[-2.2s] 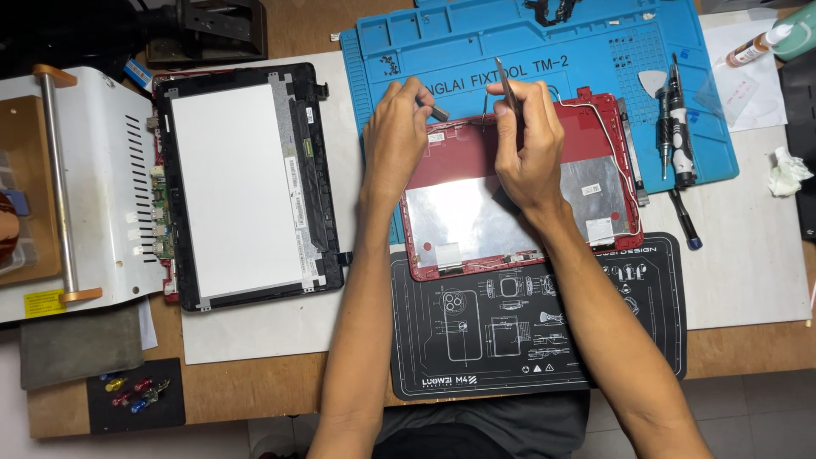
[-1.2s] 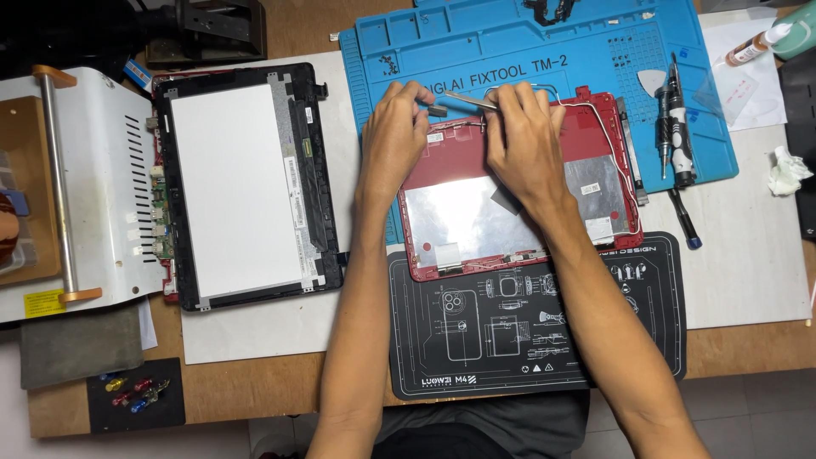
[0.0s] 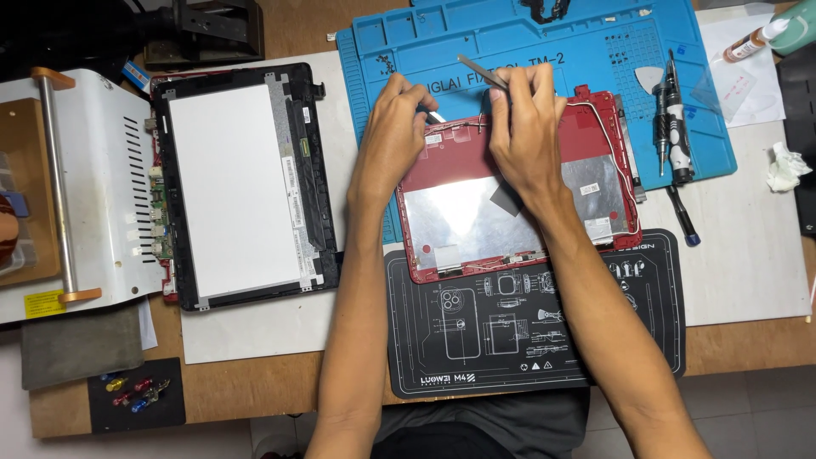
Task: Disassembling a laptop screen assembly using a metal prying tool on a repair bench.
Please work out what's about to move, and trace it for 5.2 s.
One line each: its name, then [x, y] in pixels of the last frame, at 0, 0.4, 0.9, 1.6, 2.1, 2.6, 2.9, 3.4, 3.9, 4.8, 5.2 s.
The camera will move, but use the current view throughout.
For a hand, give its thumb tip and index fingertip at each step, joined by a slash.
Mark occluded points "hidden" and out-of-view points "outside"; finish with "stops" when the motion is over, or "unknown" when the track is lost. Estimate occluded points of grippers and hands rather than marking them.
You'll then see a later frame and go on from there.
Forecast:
metal tweezers: [492, 77] [531, 85] [504, 94] [504, 98] [503, 98] [499, 104] [498, 103] [526, 92] [525, 94] [534, 90] [543, 87]
left hand: [417, 115]/[433, 109] [425, 120]/[435, 109] [418, 130]/[433, 112] [418, 131]/[433, 113] [427, 129]/[433, 114] [427, 131]/[430, 115] [429, 129]/[431, 116] [438, 128]/[430, 115] [439, 128]/[441, 119] [445, 126]/[451, 119] [445, 128]/[460, 123]
right hand: [500, 92]/[494, 89] [507, 87]/[504, 79] [478, 102]/[490, 90] [480, 103]/[494, 104] [480, 102]/[489, 101] [474, 110]/[483, 103] [475, 109]/[481, 104] [503, 95]/[513, 84] [502, 97]/[511, 89] [511, 91]/[522, 84] [518, 90]/[530, 79]

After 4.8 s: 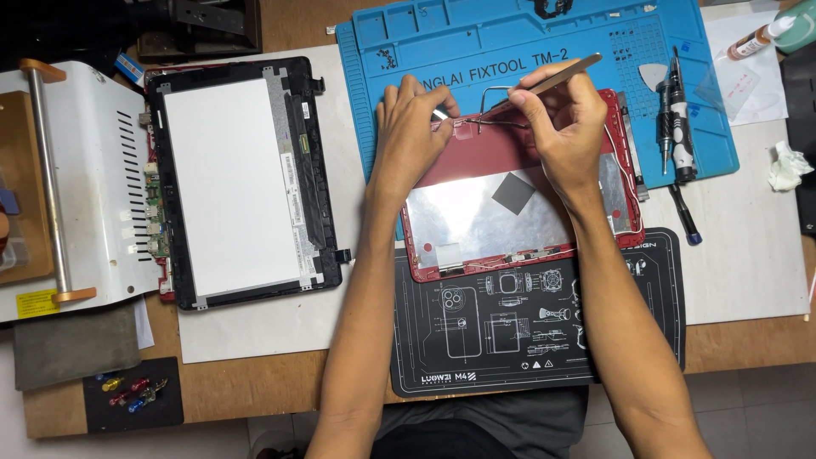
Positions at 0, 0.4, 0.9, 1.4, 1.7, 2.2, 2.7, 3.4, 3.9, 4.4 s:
metal tweezers: [539, 88] [549, 84] [568, 74] [572, 74] [605, 63] [616, 62] [736, 52] [582, 77] stops
white antenna wire: [616, 156] [616, 156] [616, 156] [625, 171] [533, 83] [539, 68] [656, 28] [670, 134] stops
left hand: [447, 123]/[453, 116] [447, 125]/[463, 121] [445, 125]/[464, 124] [447, 130]/[491, 120] [457, 131]/[489, 122] [455, 130]/[489, 110] [463, 123]/[482, 103] [448, 123]/[475, 123] [457, 125]/[484, 121] [466, 125]/[484, 121]
right hand: [516, 89]/[527, 82] [523, 87]/[535, 77] [542, 76]/[553, 67] [549, 74]/[558, 66] [583, 59]/[589, 55] [597, 54]/[599, 57] [719, 39]/[724, 35] [554, 83]/[564, 75] [556, 80]/[563, 76] [552, 81]/[559, 79]

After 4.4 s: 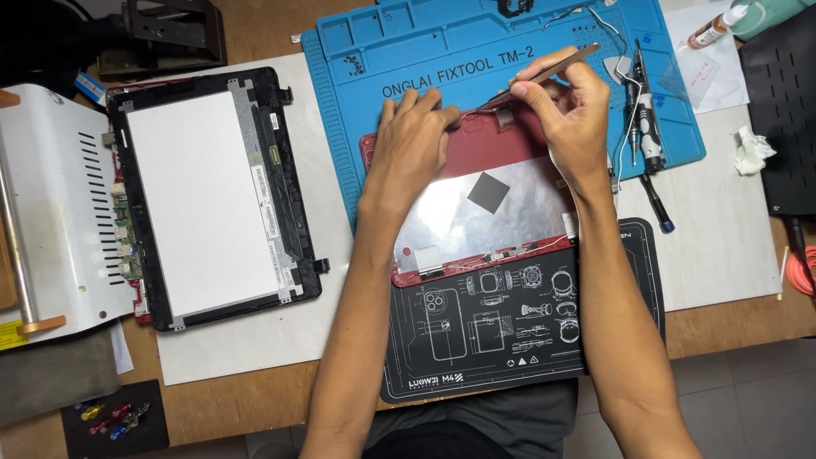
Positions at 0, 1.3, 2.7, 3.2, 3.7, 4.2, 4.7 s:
metal tweezers: [541, 78] [557, 72] [545, 77] [548, 76] [561, 70] [565, 68] [582, 57]
left hand: [437, 128]/[455, 123] [440, 135]/[462, 118] [447, 132]/[461, 124] [443, 131]/[465, 120] [445, 134]/[466, 120] [453, 133]/[478, 115] [462, 149]/[457, 117]
right hand: [515, 81]/[522, 79] [533, 74]/[540, 70] [522, 79]/[528, 75] [526, 79]/[534, 75] [542, 68]/[549, 62] [546, 67]/[550, 63] [570, 50]/[568, 46]

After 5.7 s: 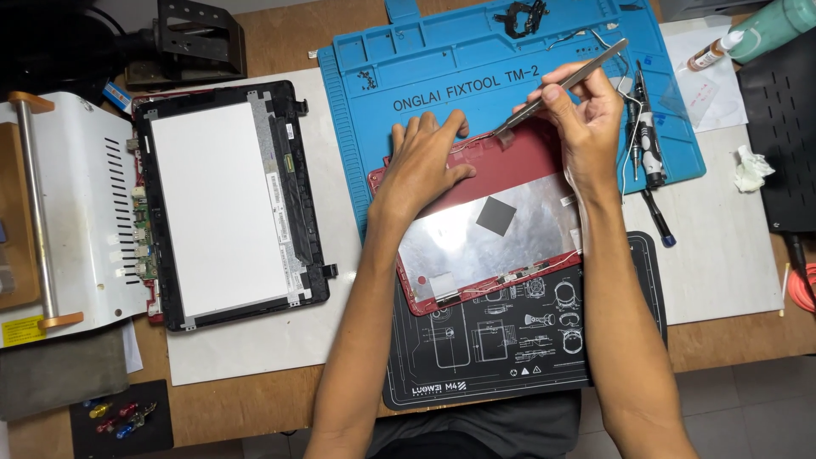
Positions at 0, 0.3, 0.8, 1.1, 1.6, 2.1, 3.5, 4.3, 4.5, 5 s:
metal tweezers: [565, 84] [552, 92] [541, 98] [543, 97] stops
left hand: [474, 173]/[462, 140] [472, 172]/[468, 144] [469, 167]/[469, 148] [469, 167]/[470, 149] [471, 158]/[473, 149] [474, 159]/[475, 147] [355, 164]/[373, 166] [368, 163]/[385, 162] [379, 160]/[386, 162] [390, 160]/[385, 164]
right hand: [545, 85]/[548, 79] [537, 89]/[541, 83] [525, 97]/[529, 92] [525, 98]/[530, 92] [526, 98]/[529, 93] [527, 95]/[532, 89] [533, 88]/[537, 83] stops

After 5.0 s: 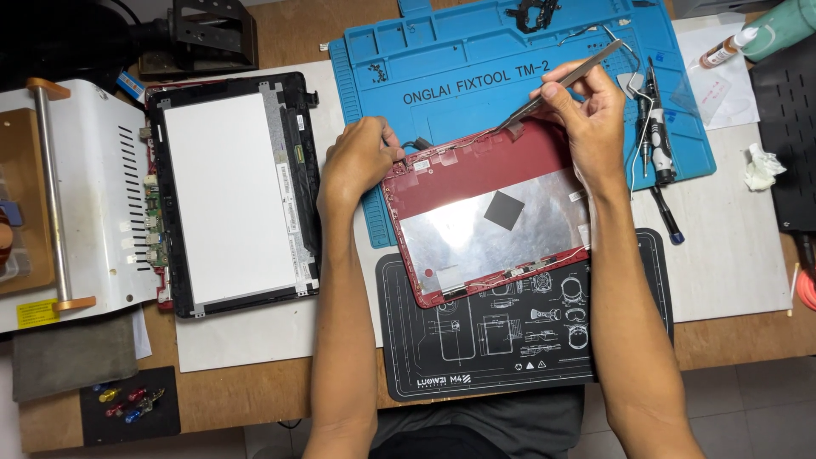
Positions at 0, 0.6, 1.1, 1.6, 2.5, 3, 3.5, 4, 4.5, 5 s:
red laptop screen lid: [507, 204] [508, 205] [509, 200] [508, 197] [509, 194] [509, 195] [503, 189] [454, 166] [429, 145] [430, 93]
metal tweezers: [560, 87] [569, 81] [576, 78] [577, 77] [584, 75] [580, 77] [611, 69] [651, 51] [656, 51] [671, 68]
left hand: [399, 153]/[394, 157] [395, 152]/[394, 154] [401, 140]/[401, 141] [401, 131]/[401, 141] [405, 126]/[406, 136] [406, 129]/[406, 137] [403, 143]/[404, 125] [347, 97]/[356, 86] [301, 89]/[310, 73] [283, 87]/[286, 69]
right hand: [545, 83]/[549, 78] [553, 78]/[556, 74] [562, 74]/[566, 68] [561, 73]/[565, 68] [569, 69]/[573, 67] [564, 72]/[568, 70] [629, 52]/[621, 51] [649, 52]/[631, 44] [650, 53]/[635, 52] [653, 64]/[631, 116]

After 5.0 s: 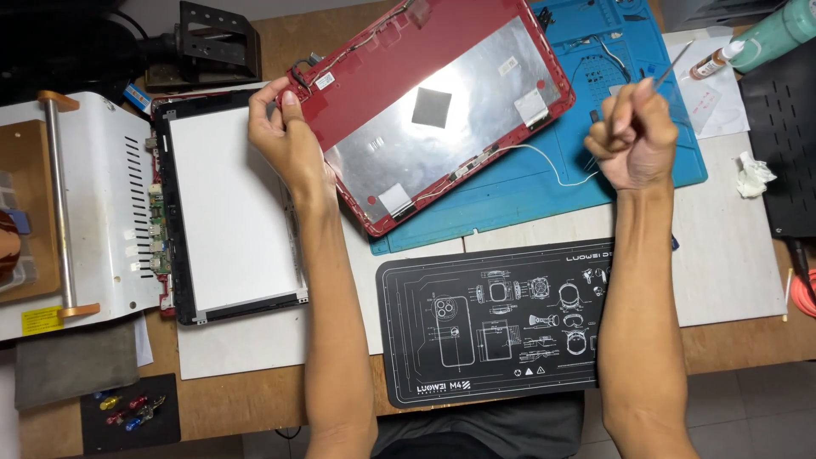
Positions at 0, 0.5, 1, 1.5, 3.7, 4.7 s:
red laptop screen lid: [428, 105] [443, 88] [474, 71] [505, 75] [478, 256] [497, 276]
metal tweezers: [659, 80] [552, 120] [583, 87] [637, 81] [793, 176] [624, 18]
white antenna wire: [567, 184] [567, 184] [567, 184] [567, 184] [567, 184] [581, 145]
left hand: [286, 98]/[289, 82] [304, 98]/[302, 82] [340, 92]/[340, 73] [367, 119]/[368, 98] [442, 155]/[452, 156] [475, 173]/[480, 160]
right hand: [642, 77]/[622, 126] [525, 132]/[508, 141] [550, 85]/[569, 47] [593, 77]/[654, 41] outside/[814, 96] [591, 13]/[576, 9]

